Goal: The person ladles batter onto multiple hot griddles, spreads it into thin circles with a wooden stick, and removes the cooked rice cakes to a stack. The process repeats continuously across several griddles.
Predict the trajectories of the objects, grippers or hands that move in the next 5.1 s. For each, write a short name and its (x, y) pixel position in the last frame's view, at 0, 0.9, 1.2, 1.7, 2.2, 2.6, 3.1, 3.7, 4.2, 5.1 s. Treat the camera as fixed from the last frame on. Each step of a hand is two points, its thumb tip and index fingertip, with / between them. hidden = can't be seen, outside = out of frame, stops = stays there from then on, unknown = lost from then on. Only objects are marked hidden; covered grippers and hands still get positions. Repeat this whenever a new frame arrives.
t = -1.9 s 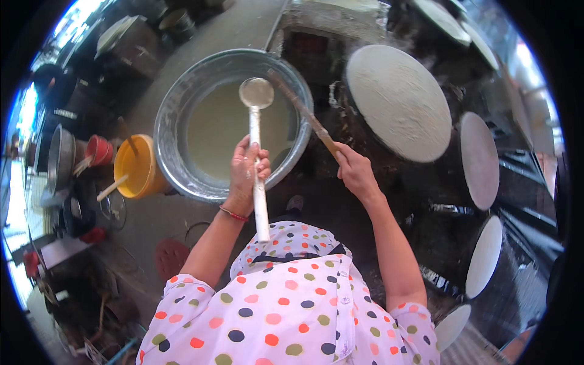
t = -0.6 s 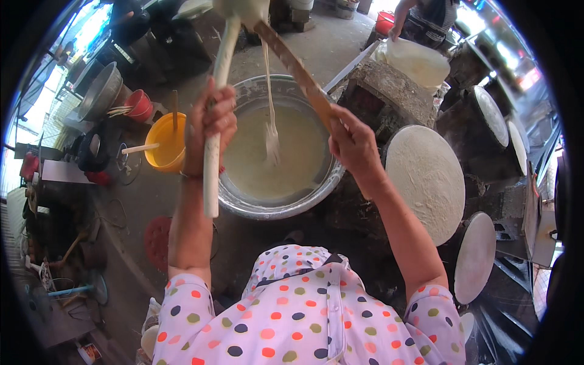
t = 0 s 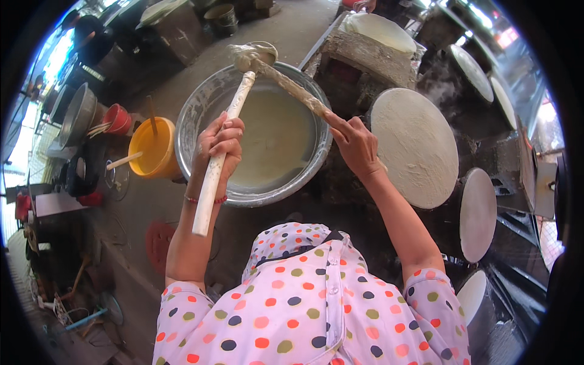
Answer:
metal ladle with white handle: (228, 126) (490, 243) (470, 238) (513, 204) (495, 217) (491, 212) (484, 200) (473, 186) (468, 193) (462, 221)
flat wooden spreading stick: (315, 106) (465, 276) (463, 265) (460, 256) (471, 229) (469, 251) (474, 224) (483, 233) (483, 224) (473, 214)
left hand: (222, 112)/(224, 122) (498, 243)/(499, 235) (472, 241)/(479, 235) (510, 209)/(519, 202) (494, 223)/(498, 211) (490, 217)/(492, 205) (486, 204)/(485, 193) (477, 192)/(472, 180) (471, 203)/(467, 197) (465, 228)/(462, 220)
right hand: (334, 133)/(328, 115) (452, 282)/(456, 279) (447, 277)/(455, 274) (457, 259)/(458, 256) (472, 228)/(472, 226) (464, 254)/(465, 252) (469, 241)/(472, 235) (480, 239)/(481, 234) (480, 229)/(478, 224) (477, 235)/(474, 228)

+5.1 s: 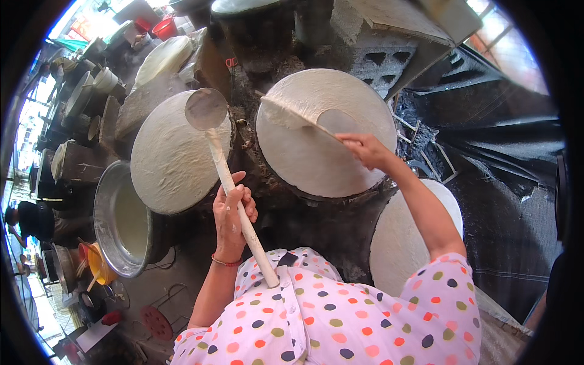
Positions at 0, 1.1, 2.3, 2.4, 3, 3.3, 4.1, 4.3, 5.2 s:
metal ladle with white handle: (228, 182) (216, 188) (179, 203) (182, 204) (205, 211) (211, 212) (213, 206) (225, 205) (234, 172)
flat wooden spreading stick: (319, 130) (319, 169) (323, 213) (330, 212) (320, 215) (364, 207) (358, 188) (352, 185) (349, 180)
left hand: (241, 186)/(242, 175) (223, 196)/(230, 184) (184, 212)/(196, 196) (188, 213)/(200, 198) (212, 222)/(223, 206) (218, 222)/(228, 205) (220, 218)/(229, 203) (231, 218)/(241, 202) (243, 178)/(249, 166)
right hand: (351, 148)/(342, 142) (316, 208)/(321, 192) (316, 232)/(311, 234) (321, 229)/(313, 230) (322, 239)/(323, 240) (359, 224)/(357, 226) (353, 196)/(360, 186) (349, 193)/(357, 184) (349, 189)/(350, 179)

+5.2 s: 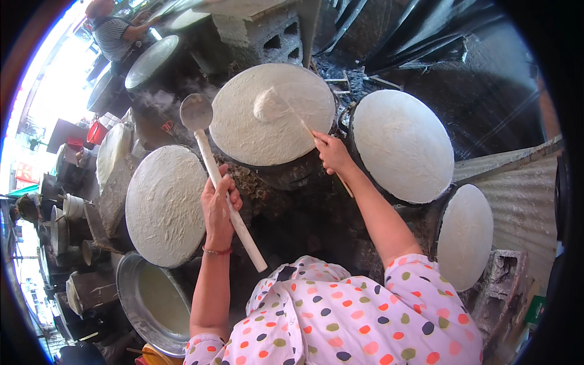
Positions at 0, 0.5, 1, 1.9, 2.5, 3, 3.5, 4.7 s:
metal ladle with white handle: (217, 179) (253, 146) (239, 160) (258, 176) (319, 241) (388, 327) (402, 342) outside
flat wooden spreading stick: (312, 137) (300, 146) (275, 133) (329, 168) (398, 363) outside hidden outside
thin round cooked rice cake: (457, 319) (457, 319) (457, 319) (457, 319) (424, 349) (453, 343) outside outside
left hand: (226, 177)/(226, 169) (256, 137)/(244, 128) (232, 144)/(236, 152) (253, 152)/(249, 170) (322, 223)/(307, 243) (401, 314)/(384, 329) (418, 334)/(402, 341) outside
right hand: (316, 143)/(312, 136) (324, 162)/(318, 153) (290, 167)/(290, 154) (322, 222)/(325, 219) outside outside outside outside

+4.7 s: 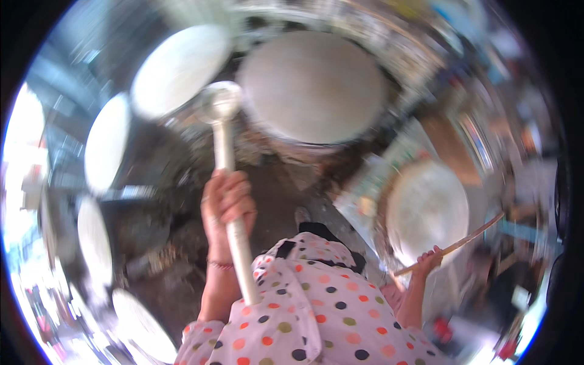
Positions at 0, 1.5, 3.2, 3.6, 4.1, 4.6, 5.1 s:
metal ladle with white handle: (228, 187) (277, 321) (179, 345) (197, 206) (347, 104) (315, 63) (301, 58)
flat wooden spreading stick: (449, 248) (251, 321) (181, 278) (295, 155) (388, 127) (368, 130) (351, 113)
left hand: (214, 172)/(219, 189) (275, 326)/(274, 323) (176, 348)/(172, 344) (187, 207)/(203, 186) (353, 103)/(350, 88) (314, 68)/(320, 49) (299, 71)/(298, 49)
right hand: (436, 247)/(433, 243) (245, 316)/(248, 313) (204, 264)/(191, 271) (337, 194)/(333, 183) (385, 157)/(392, 145) (359, 148)/(366, 141) (341, 122)/(347, 118)

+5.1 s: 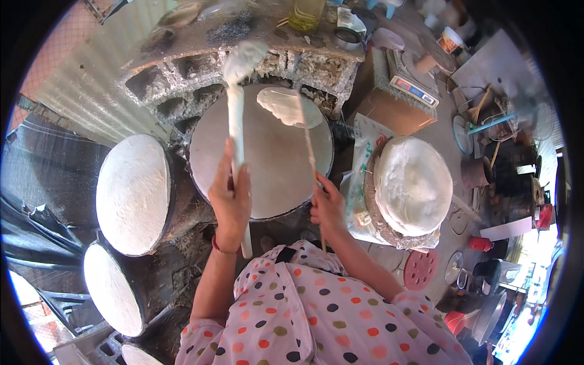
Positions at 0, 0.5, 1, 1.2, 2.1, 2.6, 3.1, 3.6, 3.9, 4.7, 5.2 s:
metal ladle with white handle: (238, 151) (228, 157) (211, 172) (203, 179) (192, 206) (209, 230) (212, 242) (226, 252) (221, 241) (177, 298) (180, 300)
flat wooden spreading stick: (313, 166) (281, 164) (269, 165) (306, 129) (288, 113) (247, 132) (265, 157) (284, 171) (291, 178) (262, 228) (285, 226)
left hand: (245, 167)/(228, 140) (238, 176)/(220, 153) (219, 183)/(203, 164) (211, 189)/(195, 172) (203, 214)/(186, 202) (223, 236)/(200, 228) (227, 246)/(203, 240) (238, 256)/(214, 250) (232, 249)/(209, 239) (188, 311)/(171, 293) (189, 311)/(173, 292)
right hand: (311, 184)/(312, 172) (296, 181)/(296, 167) (292, 178)/(288, 164) (312, 150)/(310, 139) (298, 128)/(294, 121) (283, 136)/(276, 133) (300, 145)/(287, 143) (323, 158)/(310, 154) (330, 179)/(318, 172) (264, 245)/(260, 247) (295, 246)/(296, 242)

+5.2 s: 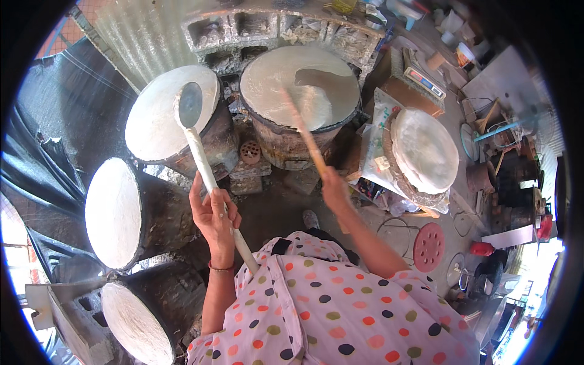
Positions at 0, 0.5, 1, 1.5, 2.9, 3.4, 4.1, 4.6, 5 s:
metal ladle with white handle: (209, 178) (229, 160) (239, 150) (251, 139) (269, 118) (305, 126) (244, 166) (158, 277) (156, 318)
flat wooden spreading stick: (315, 153) (339, 147) (350, 131) (355, 124) (348, 100) (322, 137) (318, 144) (260, 135) (209, 150)
left hand: (217, 190)/(202, 173) (235, 174)/(218, 157) (246, 161)/(228, 147) (259, 149)/(240, 137) (274, 113)/(263, 103) (307, 119)/(296, 113) (231, 156)/(238, 158) (145, 274)/(147, 269) (144, 321)/(147, 317)
right hand: (322, 172)/(323, 171) (350, 166)/(350, 167) (368, 154)/(368, 157) (376, 145)/(376, 147) (350, 112)/(344, 108) (331, 148)/(325, 139) (329, 177)/(323, 165) (240, 146)/(235, 152) (180, 160)/(181, 164)

